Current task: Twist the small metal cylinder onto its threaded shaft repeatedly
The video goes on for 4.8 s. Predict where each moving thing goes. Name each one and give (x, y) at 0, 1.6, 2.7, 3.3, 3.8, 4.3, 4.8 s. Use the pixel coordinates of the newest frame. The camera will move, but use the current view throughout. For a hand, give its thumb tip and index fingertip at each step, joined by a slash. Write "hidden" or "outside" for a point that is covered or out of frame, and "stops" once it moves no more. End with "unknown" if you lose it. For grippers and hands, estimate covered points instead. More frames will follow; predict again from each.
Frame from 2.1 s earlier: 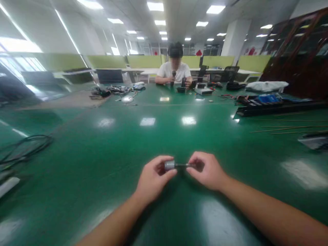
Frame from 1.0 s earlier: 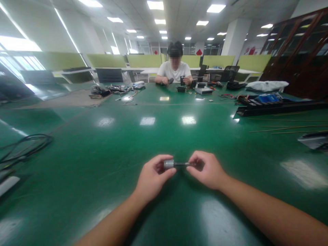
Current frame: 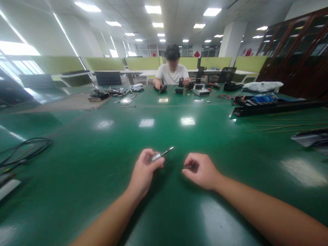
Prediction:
small metal cylinder with threaded shaft: (160, 155) hidden hidden hidden hidden (108, 179) (174, 178)
left hand: (164, 159)/(155, 157) (156, 197)/(175, 193) unknown
right hand: (185, 171)/(187, 170) (180, 185)/(183, 179) (179, 193)/(178, 183) (179, 193)/(178, 184) (179, 193)/(179, 184) (179, 194)/(179, 185) (180, 189)/(181, 182)

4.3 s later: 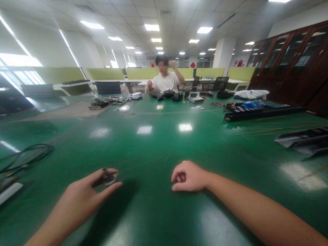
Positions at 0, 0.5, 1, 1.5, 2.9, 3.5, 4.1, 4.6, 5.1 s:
small metal cylinder with threaded shaft: (109, 178) (169, 178) (167, 178) (167, 176) (169, 171) stops
left hand: (121, 182)/(117, 174) (168, 182)/(172, 178) (169, 182)/(173, 176) (169, 181)/(167, 174) (168, 175)/(171, 167) (170, 178)/(170, 172) stops
right hand: (173, 192)/(173, 185) (173, 187)/(175, 182) (173, 188)/(175, 179) (174, 185)/(176, 178) (175, 178)/(174, 171) (176, 176)/(172, 172) (175, 178)/(174, 175) stops

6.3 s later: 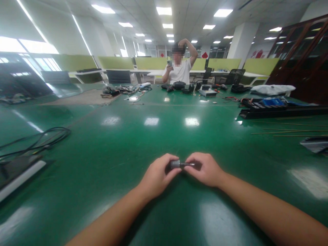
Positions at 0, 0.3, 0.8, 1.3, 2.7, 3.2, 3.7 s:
small metal cylinder with threaded shaft: (178, 164) (178, 163) (177, 161) (176, 161) (157, 151) (110, 176) outside
left hand: (178, 170)/(178, 162) (178, 169)/(178, 161) (177, 167)/(176, 159) (176, 165)/(176, 158) (163, 152)/(160, 148) unknown
right hand: (187, 168)/(187, 166) (187, 168)/(187, 166) (189, 166)/(189, 165) (189, 165)/(189, 164) (189, 166)/(190, 166) (186, 172)/(187, 172) (185, 177)/(186, 176)

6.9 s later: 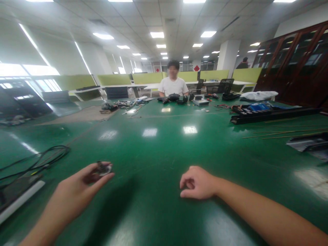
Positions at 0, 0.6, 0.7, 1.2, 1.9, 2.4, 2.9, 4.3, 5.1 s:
small metal cylinder with threaded shaft: (104, 169) (172, 184) (174, 182) (172, 172) (172, 169) (175, 174) stops
left hand: (115, 171)/(111, 167) (178, 188)/(178, 181) (179, 188)/(180, 181) (177, 179)/(172, 164) (174, 173)/(174, 167) (175, 179)/(176, 169) (176, 181)/(177, 173) stops
right hand: (181, 198)/(182, 191) (181, 193)/(183, 189) (181, 193)/(187, 189) (181, 194)/(184, 189) (181, 183)/(187, 181) (183, 181)/(180, 171) (180, 182)/(180, 180) (181, 181)/(182, 179) (182, 181)/(182, 178)

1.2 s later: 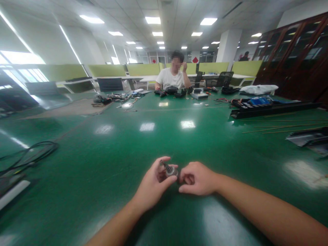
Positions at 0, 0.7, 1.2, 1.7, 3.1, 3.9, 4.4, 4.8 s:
small metal cylinder with threaded shaft: (170, 170) (170, 167) (174, 172) (176, 174) (175, 174) stops
left hand: (176, 177)/(170, 161) (173, 171)/(172, 164) (174, 177)/(174, 166) (174, 179)/(176, 171) (175, 179)/(176, 171) (174, 178)/(176, 170) (173, 178)/(175, 169) (173, 176)/(173, 168)
right hand: (180, 192)/(182, 186) (180, 181)/(186, 179) (182, 178)/(179, 168) (179, 180)/(179, 177) (180, 179)/(180, 176) (181, 178)/(181, 175) (181, 177)/(182, 174) (181, 176)/(183, 173)

